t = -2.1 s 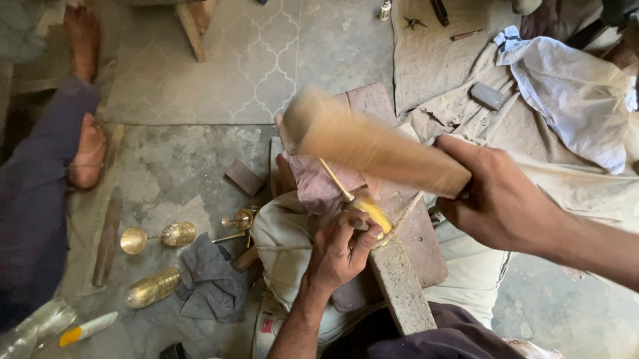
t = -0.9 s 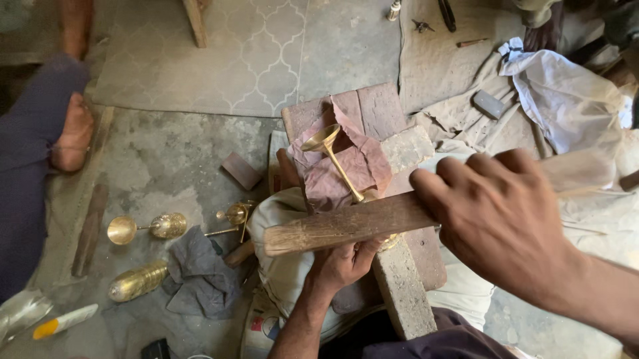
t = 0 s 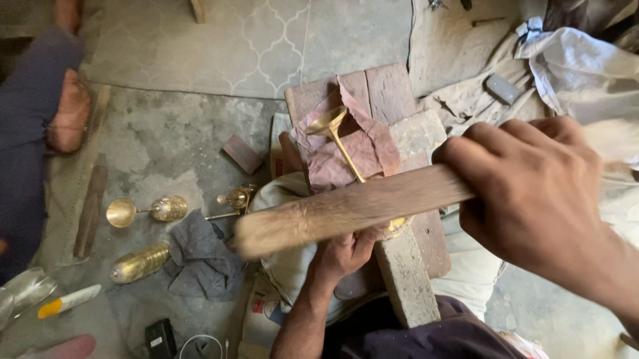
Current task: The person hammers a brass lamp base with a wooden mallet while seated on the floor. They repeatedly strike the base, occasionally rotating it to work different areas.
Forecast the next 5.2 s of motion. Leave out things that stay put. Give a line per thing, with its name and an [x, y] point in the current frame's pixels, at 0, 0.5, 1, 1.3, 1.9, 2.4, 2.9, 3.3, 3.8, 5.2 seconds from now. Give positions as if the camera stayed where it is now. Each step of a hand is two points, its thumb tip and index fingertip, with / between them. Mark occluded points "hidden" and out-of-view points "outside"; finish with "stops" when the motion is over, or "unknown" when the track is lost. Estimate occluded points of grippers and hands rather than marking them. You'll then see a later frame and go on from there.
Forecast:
wooden mallet stick: [429, 187] [416, 181] [430, 152] [427, 156] [451, 187] [414, 204] [389, 197] [402, 202] [439, 211] [376, 165]
small metal chisel: hidden [375, 219] [376, 216] [380, 217] hidden hidden hidden hidden hidden [321, 238]
left hand: [383, 229]/[379, 203] [393, 225]/[386, 218] [397, 224]/[386, 211] [400, 226]/[390, 204] [394, 231]/[390, 212] [388, 233]/[390, 213] [390, 233]/[392, 215] [393, 237]/[394, 220] [394, 238]/[395, 218] [334, 241]/[322, 229]
right hand: [471, 182]/[454, 160] [501, 200]/[499, 158] [479, 193]/[477, 163] [491, 189]/[489, 156] [496, 186]/[482, 157] [469, 205]/[466, 166] [478, 225]/[467, 177] [488, 237]/[477, 189] [497, 236]/[473, 179] [403, 220]/[425, 189]

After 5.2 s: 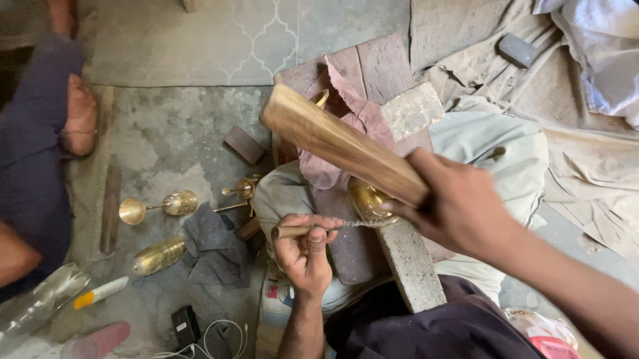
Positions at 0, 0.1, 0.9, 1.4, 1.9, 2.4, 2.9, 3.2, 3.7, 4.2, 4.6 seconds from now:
wooden mallet stick: [354, 152] [326, 146] [489, 146] [433, 108] [452, 119] [447, 119] [441, 127] [447, 124] [455, 129] [446, 50] [425, 127]
small metal chisel: [305, 230] [309, 239] [346, 195] [373, 170] [371, 175] [369, 175] [369, 177] [366, 177] [363, 173] stops
left hand: [317, 233]/[307, 220] [322, 239]/[311, 225] [372, 192]/[360, 165] [390, 180]/[375, 157] [389, 181]/[378, 155] [388, 183]/[376, 157] [385, 183]/[375, 162] [384, 180]/[374, 169] [384, 178]/[368, 176] [379, 183]/[366, 170] [379, 186]/[367, 172]
right hand: [385, 208]/[408, 173] [357, 205]/[387, 172] [470, 194]/[498, 169] [475, 136]/[480, 102] [486, 115]/[469, 103] [484, 112]/[467, 98] [474, 123]/[461, 100] [482, 127]/[462, 101] [496, 131]/[488, 112] [492, 135]/[506, 63] [471, 131]/[462, 107]

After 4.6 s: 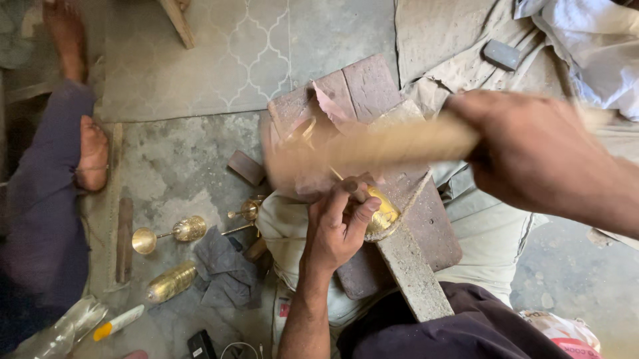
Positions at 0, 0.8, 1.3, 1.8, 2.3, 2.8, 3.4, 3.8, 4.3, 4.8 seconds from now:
wooden mallet stick: [414, 143] [425, 153] [369, 138] [429, 166] [337, 176] [386, 108] [426, 168] [371, 188] [398, 186] [435, 169]
small metal chisel: [354, 189] [362, 201] [356, 199] [362, 209] [360, 210] [355, 214] hidden hidden hidden [354, 225]
left hand: [376, 201]/[364, 187] [380, 203]/[371, 192] [375, 212]/[366, 194] [382, 211]/[373, 207] [379, 215]/[372, 206] [376, 219]/[366, 207] [371, 226]/[357, 197] [374, 227]/[370, 209] [377, 227]/[374, 215] [372, 229]/[371, 227]
right hand: [458, 144]/[447, 122] [473, 149]/[450, 109] [469, 138]/[458, 125] [451, 168]/[444, 148] [443, 176]/[425, 153] [428, 173]/[414, 148] [459, 164]/[435, 139] [455, 177]/[434, 143] [462, 172]/[436, 148] [485, 166]/[463, 144]

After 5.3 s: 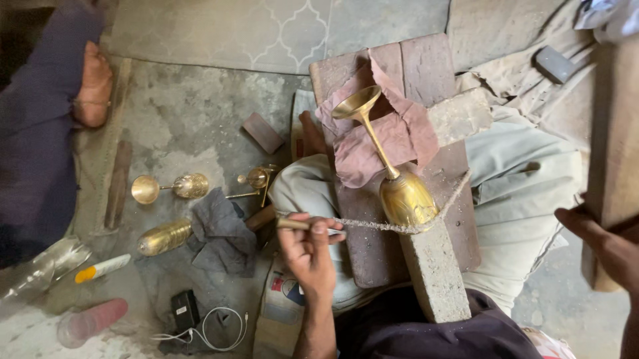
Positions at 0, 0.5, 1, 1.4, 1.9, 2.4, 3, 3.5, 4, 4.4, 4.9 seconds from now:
wooden mallet stick: [614, 165] [540, 186] [543, 186] [576, 159] [406, 195] [489, 183] [455, 191] [466, 164] [462, 179] [521, 184] [495, 183]
small metal chisel: [308, 226] [340, 225] [361, 222] [397, 203] hidden hidden hidden [412, 203] hidden hidden hidden
left hand: [318, 222]/[308, 213] [354, 227]/[342, 214] [389, 223]/[366, 207] [419, 206]/[399, 192] [407, 212]/[393, 205] [411, 210]/[395, 209] [411, 212]/[400, 205] [427, 206]/[416, 194] [408, 212]/[400, 211] [408, 217]/[401, 212] [413, 205]/[403, 204]
right hand: [552, 213]/[562, 217] [507, 216]/[523, 214] [507, 220]/[523, 221] [529, 208]/[556, 186] [529, 176]/[502, 141] [548, 192]/[525, 146] [570, 185]/[558, 147] [569, 177]/[554, 137] [569, 188]/[568, 134] [565, 195]/[554, 150] [581, 193]/[570, 146]

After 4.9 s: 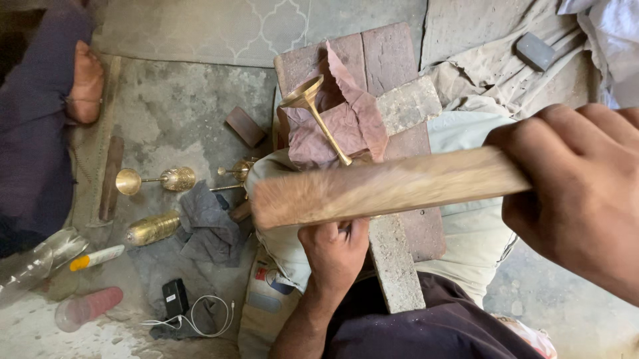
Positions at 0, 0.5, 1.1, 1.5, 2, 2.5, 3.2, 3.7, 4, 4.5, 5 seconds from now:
wooden mallet stick: [439, 179] [393, 179] [393, 180] [447, 172] [464, 98] [469, 155] [428, 125] [457, 154] [467, 144] [523, 128] [598, 172]
small metal chisel: hidden hidden hidden hidden [360, 179] [367, 178] [378, 177] [383, 181] [386, 183] [343, 171] [412, 178]
left hand: [370, 200]/[361, 199] [369, 205]/[362, 200] [373, 205]/[362, 193] [371, 204]/[362, 196] [375, 194]/[367, 179] [392, 200]/[381, 182] [391, 197]/[377, 185] [396, 197]/[383, 177] [395, 197]/[389, 173] [362, 184]/[353, 164] [408, 197]/[416, 165]
right hand: [522, 189]/[505, 142] [482, 175]/[479, 128] [499, 182]/[493, 141] [494, 179]/[484, 132] [505, 172]/[534, 137] [501, 159]/[498, 140] [486, 155]/[484, 140] [487, 161]/[493, 144] [506, 159]/[504, 127] [503, 191]/[524, 166] [538, 203]/[550, 205]

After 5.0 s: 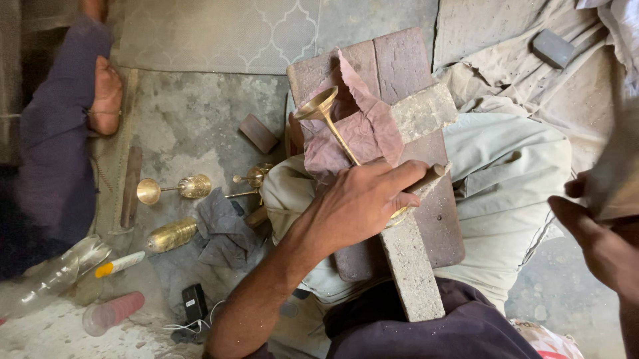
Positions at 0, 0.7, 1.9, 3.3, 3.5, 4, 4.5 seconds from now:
wooden mallet stick: [617, 170] [589, 205] [614, 258] [539, 171] [523, 173] [630, 112] [501, 171]
small metal chisel: [424, 182] [445, 193] [442, 224] [371, 197] [371, 194] [381, 192] [374, 200]
brass goblet-shaped lamp base: [357, 165] [355, 165] [361, 169] [348, 176] stops
left hand: [420, 201]/[428, 168] [416, 213]/[439, 188] [398, 213]/[442, 214] [386, 213]/[375, 184] [386, 208]/[375, 187] [394, 206]/[385, 192] [388, 207]/[378, 195]
right hand: [553, 202]/[566, 204] [525, 232]/[540, 227] [546, 240]/[575, 237] [569, 182]/[550, 146] [572, 189]/[547, 151] [557, 169]/[571, 126] [578, 175]/[558, 138]

